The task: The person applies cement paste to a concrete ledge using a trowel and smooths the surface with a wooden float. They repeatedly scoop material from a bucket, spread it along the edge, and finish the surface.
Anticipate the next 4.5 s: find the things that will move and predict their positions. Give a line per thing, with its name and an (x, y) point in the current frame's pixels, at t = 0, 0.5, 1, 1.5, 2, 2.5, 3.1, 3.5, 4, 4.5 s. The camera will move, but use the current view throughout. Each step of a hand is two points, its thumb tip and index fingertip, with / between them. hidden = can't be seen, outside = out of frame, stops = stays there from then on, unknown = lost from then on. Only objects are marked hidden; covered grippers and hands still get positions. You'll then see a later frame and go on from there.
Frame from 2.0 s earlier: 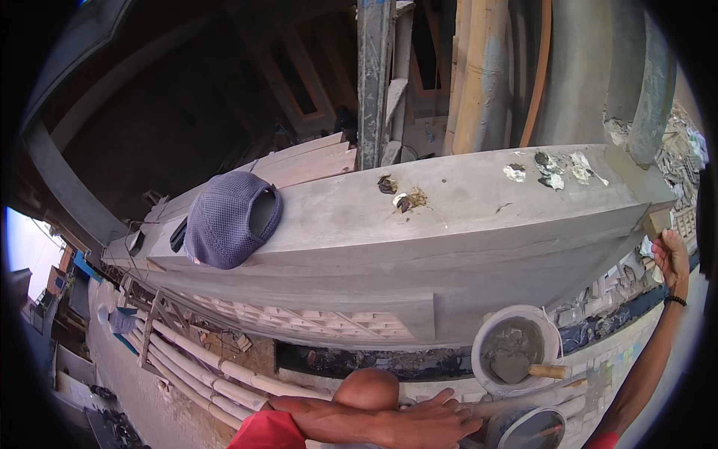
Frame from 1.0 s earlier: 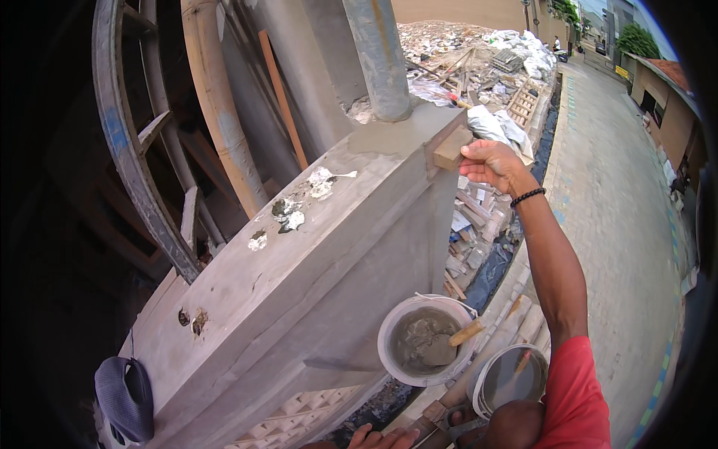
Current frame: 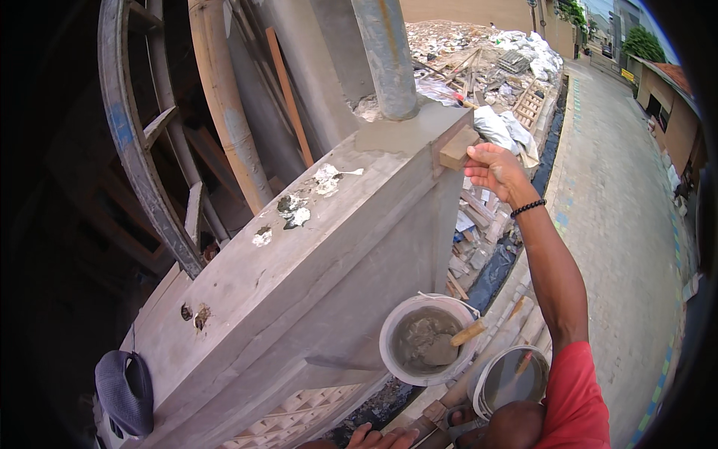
left hand: outside/(408, 434) outside/(410, 434) outside/(418, 428) outside/(422, 423) outside/(422, 428) outside/(398, 435) outside/(391, 441) outside/(398, 436) outside/(387, 438) outside/(388, 437)
right hand: (468, 149)/(473, 152) (471, 148)/(476, 152) (476, 148)/(480, 151) (479, 148)/(484, 150) (479, 149)/(483, 151) (464, 150)/(469, 153) (459, 147)/(463, 151) (456, 146)/(459, 149) (459, 146)/(466, 145) (465, 148)/(476, 137)

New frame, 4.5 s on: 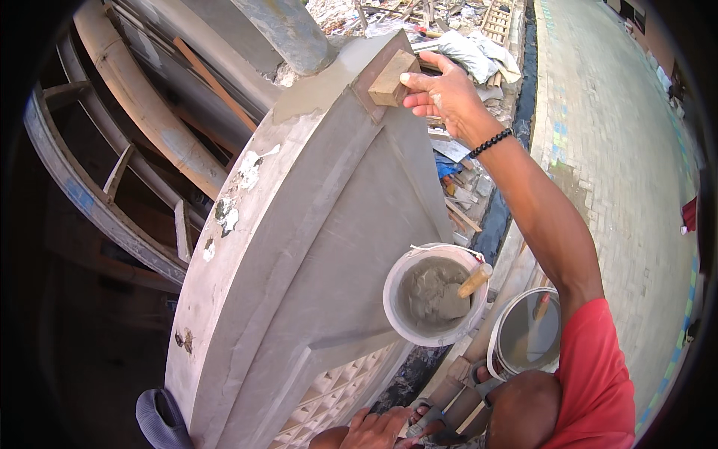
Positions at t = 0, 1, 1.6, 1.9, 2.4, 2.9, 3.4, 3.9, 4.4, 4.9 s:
left hand: (405, 445)/(400, 415) outside/(405, 420) (408, 442)/(406, 411) (407, 445)/(404, 415) outside/(402, 443) outside/(407, 438) outside/(409, 442) outside outside/(406, 447) outside/(405, 445)

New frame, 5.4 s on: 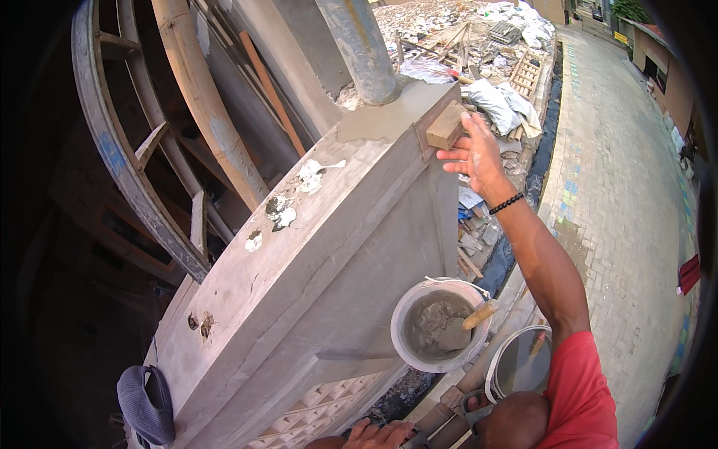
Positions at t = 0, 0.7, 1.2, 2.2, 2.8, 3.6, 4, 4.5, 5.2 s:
left hand: outside outside/(409, 427) outside/(413, 429) (436, 441)/(433, 420) (418, 443)/(421, 426) (422, 440)/(422, 415) (419, 441)/(422, 418) (429, 438)/(430, 417) (429, 434)/(430, 417)
right hand: (464, 115)/(473, 119) (491, 132)/(495, 133) (502, 154)/(504, 151) (508, 158)/(505, 155) (494, 167)/(496, 176) (502, 191)/(494, 184) (508, 191)/(501, 184) (510, 189)/(504, 183) (510, 186)/(504, 177)

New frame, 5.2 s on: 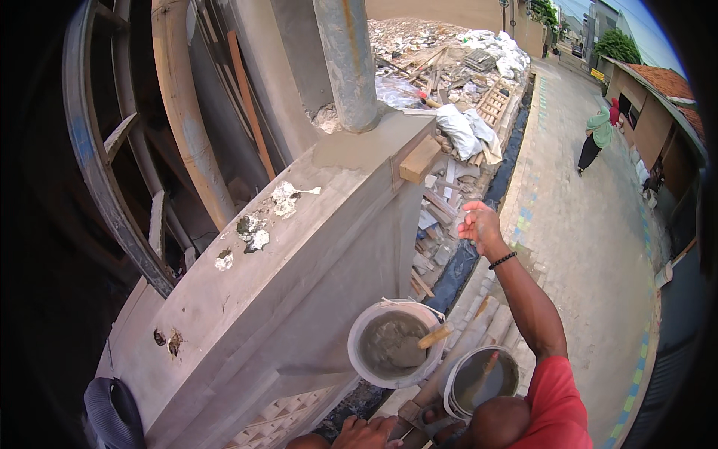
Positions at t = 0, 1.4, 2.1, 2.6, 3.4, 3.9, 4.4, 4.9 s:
left hand: (394, 446)/(394, 429) (377, 418)/(366, 404) (397, 420)/(389, 404) (401, 422)/(392, 406) (393, 424)/(391, 422) outside unknown
right hand: (469, 216)/(464, 207) (457, 174)/(450, 174) (465, 180)/(456, 179) (365, 316)/(362, 308) (396, 350)/(409, 346) outside outside unknown

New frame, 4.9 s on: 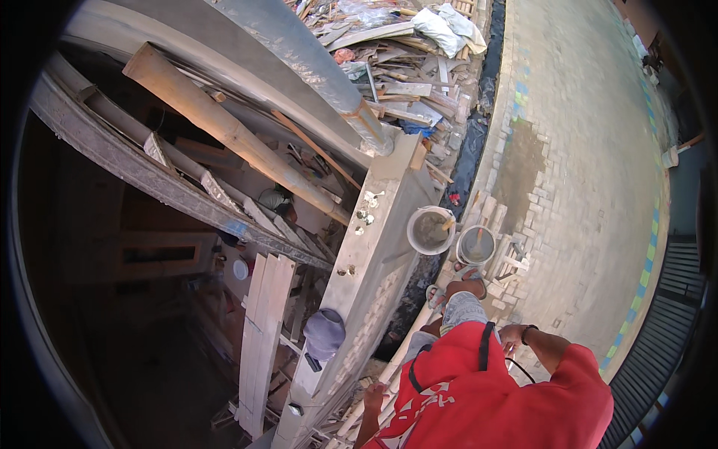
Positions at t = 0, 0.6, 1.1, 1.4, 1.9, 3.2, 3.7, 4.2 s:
left hand: (381, 385)/(384, 384) (392, 371)/(393, 369) (402, 369)/(400, 364) (398, 362)/(400, 359) (292, 221)/(275, 208) (416, 304)/(409, 294) (416, 304)/(407, 297) (421, 319)/(411, 316)
right hand: (496, 344)/(492, 345) (510, 317)/(510, 317) (509, 280)/(508, 279) (450, 179)/(447, 161) (243, 19)/outside (227, 52)/outside (239, 37)/outside (258, 26)/outside

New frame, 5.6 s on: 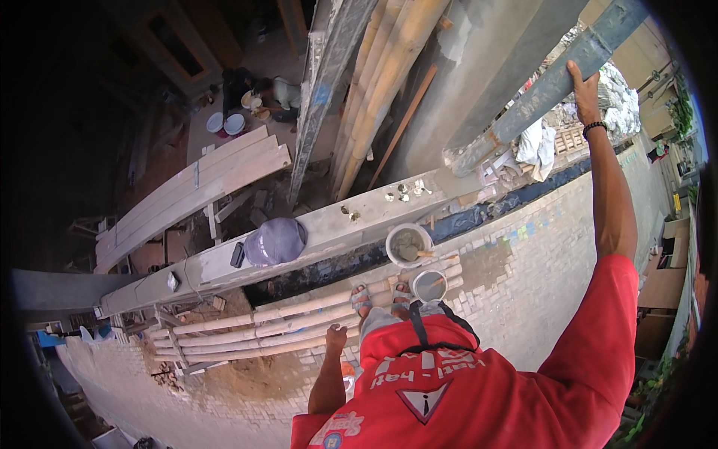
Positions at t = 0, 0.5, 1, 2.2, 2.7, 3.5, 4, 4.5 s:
left hand: (345, 327)/(336, 324) (342, 328)/(336, 327) (344, 329)/(338, 329) (351, 351)/(349, 351) (366, 367)/(373, 372) (371, 369)/(368, 366) (351, 369)/(351, 366) (346, 360)/(344, 357)

